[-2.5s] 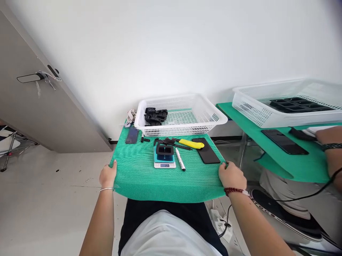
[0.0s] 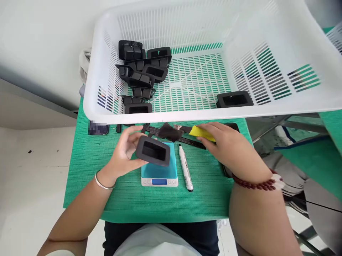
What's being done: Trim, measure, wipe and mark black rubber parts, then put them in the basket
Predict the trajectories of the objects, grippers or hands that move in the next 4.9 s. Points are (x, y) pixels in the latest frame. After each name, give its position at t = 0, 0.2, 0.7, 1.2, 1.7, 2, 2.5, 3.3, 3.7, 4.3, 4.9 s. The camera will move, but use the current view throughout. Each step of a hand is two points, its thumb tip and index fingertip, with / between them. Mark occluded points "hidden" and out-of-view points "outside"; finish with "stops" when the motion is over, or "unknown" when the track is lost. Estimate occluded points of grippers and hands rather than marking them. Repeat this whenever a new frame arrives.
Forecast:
black rubber part: (153, 151) (135, 140) (138, 147) (137, 149) (137, 150) (137, 151) (137, 150) (134, 146) (130, 140) stops
yellow utility knife: (202, 133) (211, 133) (180, 155) (180, 152) (170, 162) (176, 157) (170, 161) (168, 159) (169, 156) stops
left hand: (149, 160)/(143, 129) (129, 142)/(136, 130) (130, 135)/(132, 137) (130, 139)/(129, 140) (131, 140)/(129, 141) (134, 141)/(130, 143) (134, 139)/(129, 142) (130, 136)/(125, 139) (115, 133)/(121, 136) (125, 134)/(128, 134) (123, 135)/(123, 133)
right hand: (200, 136)/(196, 127) (212, 140)/(202, 126) (174, 159)/(170, 153) (172, 156)/(170, 151) (168, 162)/(166, 158) (171, 157)/(169, 153) (167, 161)/(166, 157) (165, 162)/(165, 157) (164, 159)/(165, 155) (168, 155)/(167, 153) (168, 156)/(167, 152)

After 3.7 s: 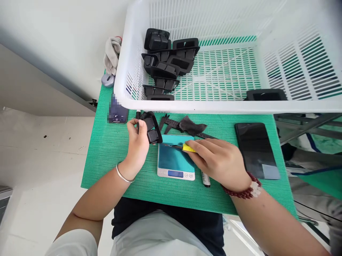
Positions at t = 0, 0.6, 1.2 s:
left hand: (141, 118)/(142, 124) (153, 120)/(151, 122) (150, 121)/(146, 120)

